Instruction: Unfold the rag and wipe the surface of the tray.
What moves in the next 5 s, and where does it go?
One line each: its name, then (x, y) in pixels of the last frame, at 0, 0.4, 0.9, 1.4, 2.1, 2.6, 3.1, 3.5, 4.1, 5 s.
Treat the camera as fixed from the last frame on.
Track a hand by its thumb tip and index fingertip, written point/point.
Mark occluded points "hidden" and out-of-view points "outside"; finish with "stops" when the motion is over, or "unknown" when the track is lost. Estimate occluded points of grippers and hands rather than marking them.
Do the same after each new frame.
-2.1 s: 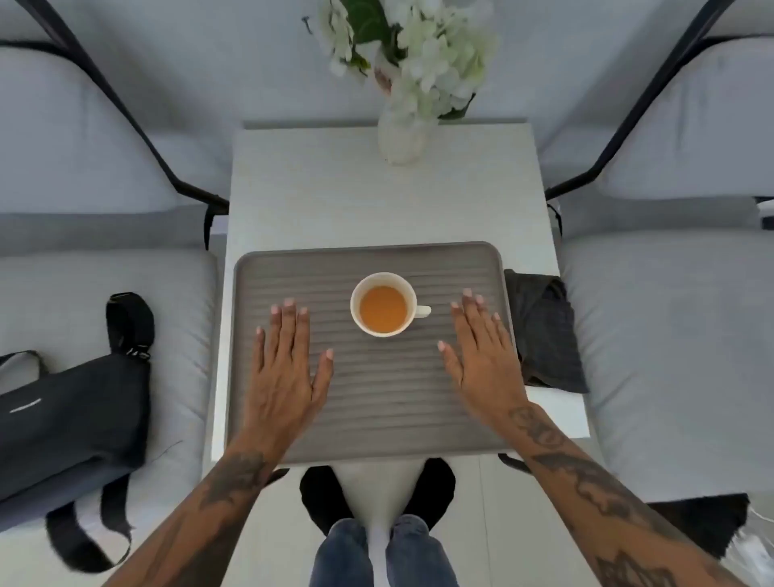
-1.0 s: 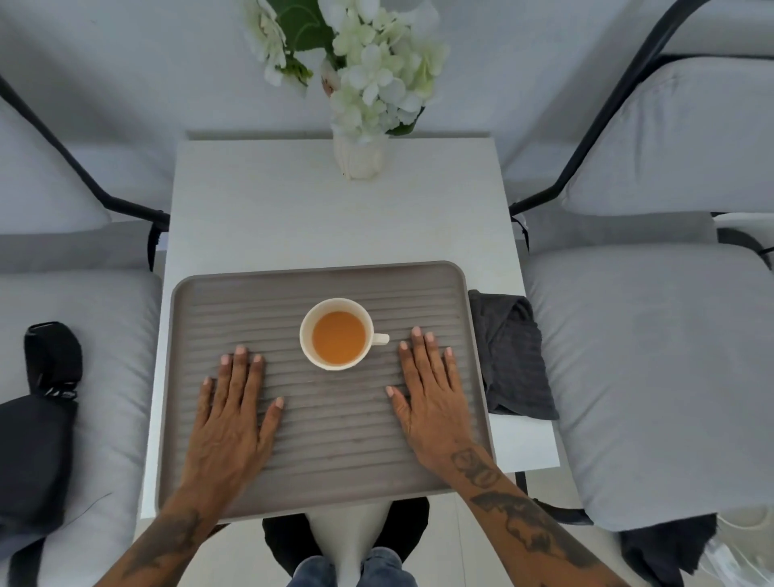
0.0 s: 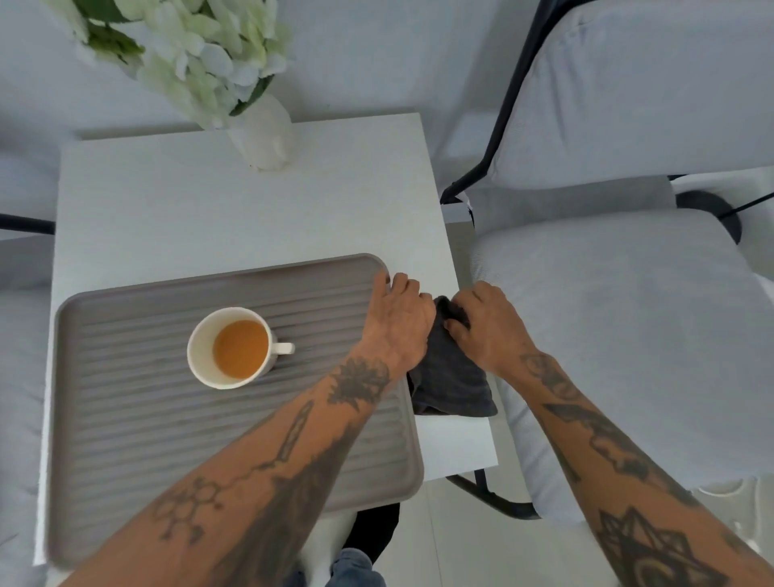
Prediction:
dark gray rag: (450, 367) (466, 360) (306, 442) (260, 443) (272, 438) (272, 438) (272, 438) (272, 438) (272, 419) (310, 402)
white teacup: (232, 347) (232, 347) (232, 347) (232, 347) (232, 347) (231, 348) (111, 326) (76, 332) stops
left hand: (418, 328)/(413, 304) (444, 345)/(442, 319) (239, 488)/(275, 441) (201, 437)/(198, 408) (189, 404)/(149, 346) (232, 396)/(209, 307) (85, 384)/(92, 291) (55, 386)/(54, 306) (176, 511)/(148, 452) (180, 510)/(122, 442)
right hand: (452, 322)/(461, 316) (482, 331)/(480, 324) (348, 438)/(328, 435) (276, 410)/(285, 388) (269, 388)/(295, 328) (230, 392)/(244, 304) (116, 368)/(134, 276) (88, 376)/(93, 289) (216, 468)/(232, 409) (232, 423)/(248, 371)

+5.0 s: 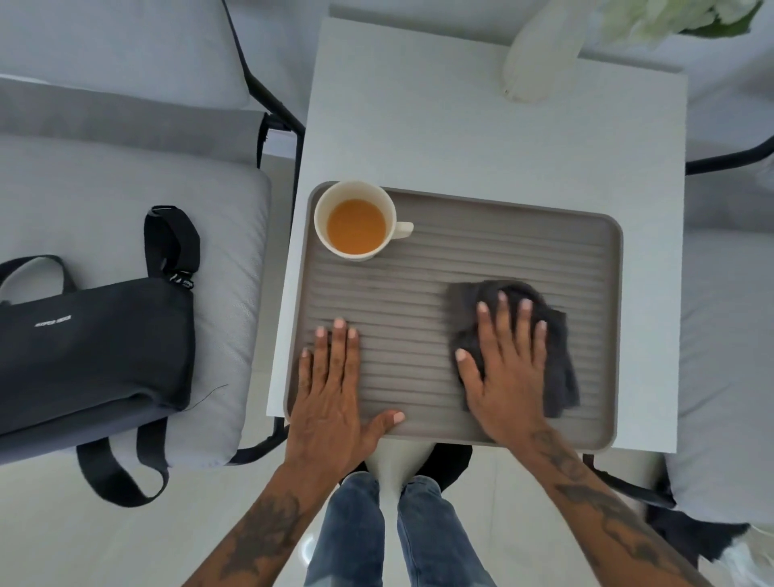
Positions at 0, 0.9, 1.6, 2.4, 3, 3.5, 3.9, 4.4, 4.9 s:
dark gray rag: (510, 346) (407, 305) (444, 297) (560, 289) (469, 329) (435, 342) (522, 392) (500, 386) (462, 381)
left hand: (404, 408)/(349, 333) (404, 407)/(349, 336) (403, 408)/(350, 334) (404, 408)/(350, 334) (404, 409)/(350, 336) (404, 409)/(349, 336) (403, 408)/(348, 334) (392, 419)/(348, 333) (361, 408)/(354, 319)
right hand: (452, 345)/(470, 301) (385, 320)/(376, 283) (430, 312)/(429, 274) (535, 300)/(545, 259) (474, 371)/(447, 332) (420, 390)/(389, 357) (514, 441)/(479, 404) (518, 440)/(479, 405) (449, 432)/(416, 398)

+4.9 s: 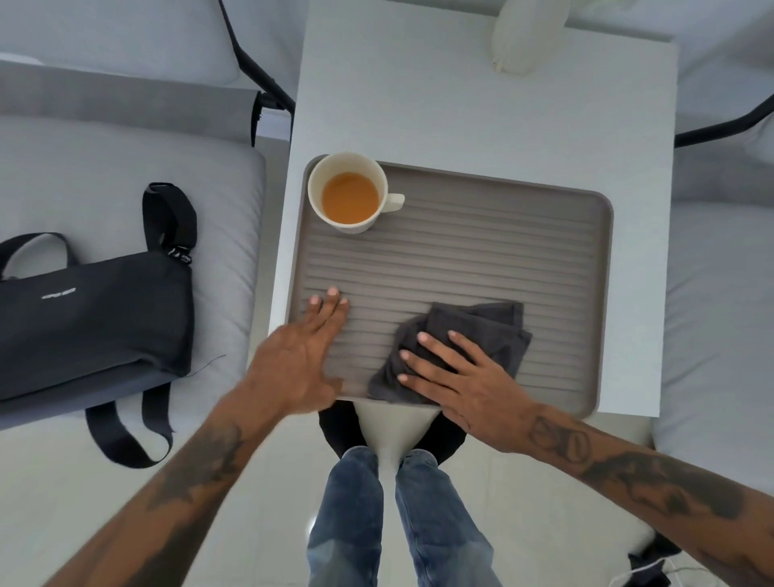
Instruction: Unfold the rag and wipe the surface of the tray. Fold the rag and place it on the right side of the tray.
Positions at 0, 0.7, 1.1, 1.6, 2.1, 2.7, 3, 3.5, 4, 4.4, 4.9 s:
dark gray rag: (452, 351) (438, 347) (499, 306) (526, 293) (390, 277) (523, 290) (504, 296) (456, 323) (437, 311) (487, 320) (420, 301)
gray ribbed tray: (451, 287) (451, 287) (446, 272) (444, 272) (442, 275) (443, 277) (443, 277) (443, 277) (443, 277) (443, 277) (418, 268)
left hand: (353, 373)/(346, 289) (314, 378)/(333, 308) (319, 377)/(331, 307) (315, 372)/(333, 305) (314, 367)/(328, 312) (377, 335)/(370, 289) (516, 301)/(503, 287) (441, 298)/(438, 289) (376, 337)/(341, 294) (364, 342)/(333, 289) (339, 337)/(310, 281)
right hand: (439, 397)/(407, 365) (445, 377)/(415, 352) (455, 330)/(434, 300) (512, 304)/(500, 269) (379, 301)/(360, 271) (525, 277)/(505, 263) (563, 272)/(511, 251) (473, 322)/(471, 294) (407, 347)/(388, 310) (469, 343)/(455, 305) (416, 329)/(394, 295)

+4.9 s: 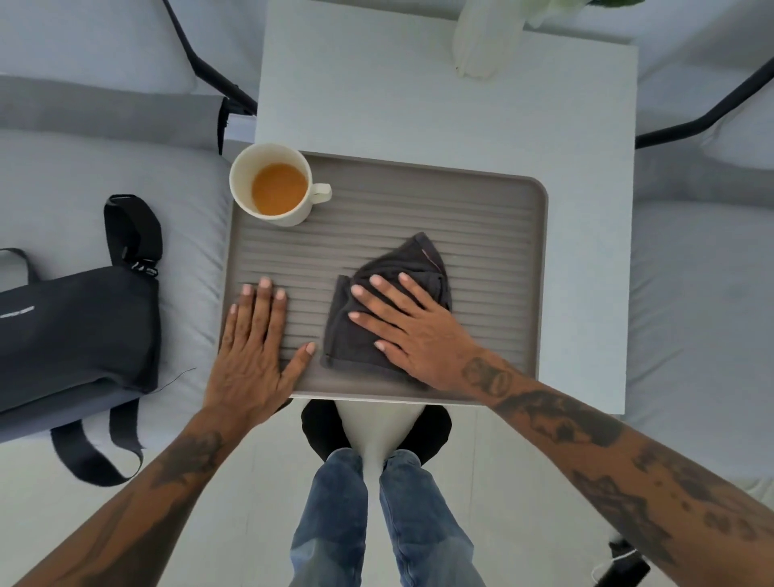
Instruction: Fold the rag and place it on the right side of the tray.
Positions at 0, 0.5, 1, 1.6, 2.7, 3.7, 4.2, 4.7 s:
dark gray rag: (387, 309) (423, 317) (429, 321) (440, 294) (459, 302) (435, 271) (419, 303) (425, 312)
left hand: (307, 348)/(276, 293) (374, 319)/(354, 308) (393, 365)/(390, 376) (451, 317)/(423, 291) (463, 311)/(482, 267) (362, 251)/(376, 223) (332, 341)/(324, 327) (435, 273)/(420, 268)
right hand: (384, 337)/(361, 304) (458, 308)/(484, 290) (466, 377)/(469, 377) (460, 320)/(478, 304) (497, 311)/(480, 272) (548, 229)/(536, 219) (485, 353)/(474, 338) (416, 343)/(412, 353)

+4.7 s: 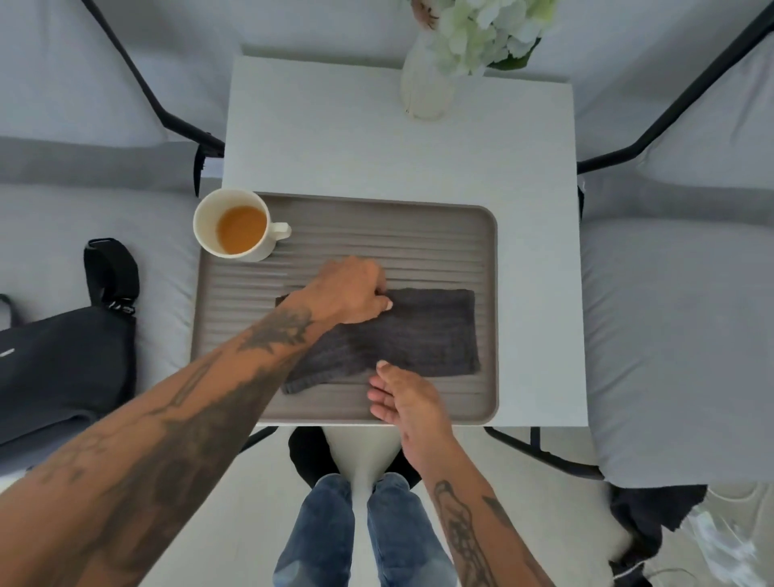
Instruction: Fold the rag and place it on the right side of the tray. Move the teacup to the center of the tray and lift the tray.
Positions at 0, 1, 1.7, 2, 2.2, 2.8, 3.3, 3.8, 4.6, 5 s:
dark gray rag: (385, 336) (360, 271) (368, 357) (372, 361) (426, 365) (541, 341) (545, 334) stops
white teacup: (235, 225) (235, 225) (235, 225) (235, 225) (235, 225) (235, 225) (235, 225) (235, 225) (377, 275) (384, 284)
left hand: (391, 299)/(379, 294) (297, 289)/(330, 265) (355, 346)/(323, 349) (370, 359)/(363, 359) (409, 365)/(396, 353) (512, 317)/(501, 289) (218, 285)/(173, 208) (236, 265)/(226, 199) (374, 316)/(369, 250) (382, 324)/(377, 259)
right hand: (374, 367)/(372, 376) (413, 291)/(422, 240) (377, 341)/(413, 343) (381, 354)/(388, 341) (440, 368)/(443, 337) (556, 330)/(558, 297) (299, 269)/(310, 202) (237, 263)/(257, 196) (375, 312)/(400, 251) (388, 319)/(411, 259)

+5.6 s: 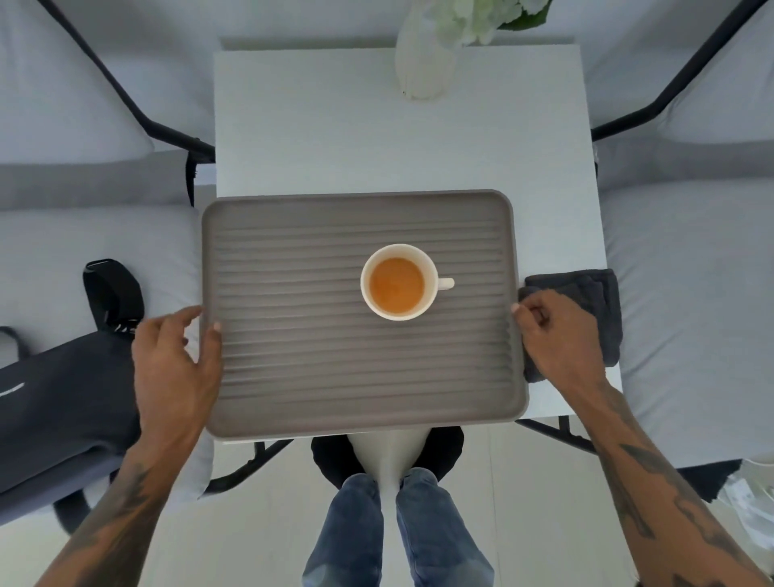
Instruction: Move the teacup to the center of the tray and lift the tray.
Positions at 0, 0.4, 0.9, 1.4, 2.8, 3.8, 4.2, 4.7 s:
white teacup: (399, 282) (399, 282) (396, 279) (370, 281) hidden hidden hidden hidden
gray ribbed tray: (362, 312) (360, 312) (359, 312) (329, 327) hidden hidden hidden hidden
left hand: (216, 326)/(197, 309) (207, 342)/(196, 333) (202, 350)/(200, 343) (147, 385)/(144, 375) unknown
right hand: (520, 305)/(520, 313) (515, 324)/(528, 327) (509, 315)/(510, 319) (515, 313)/(516, 308) unknown

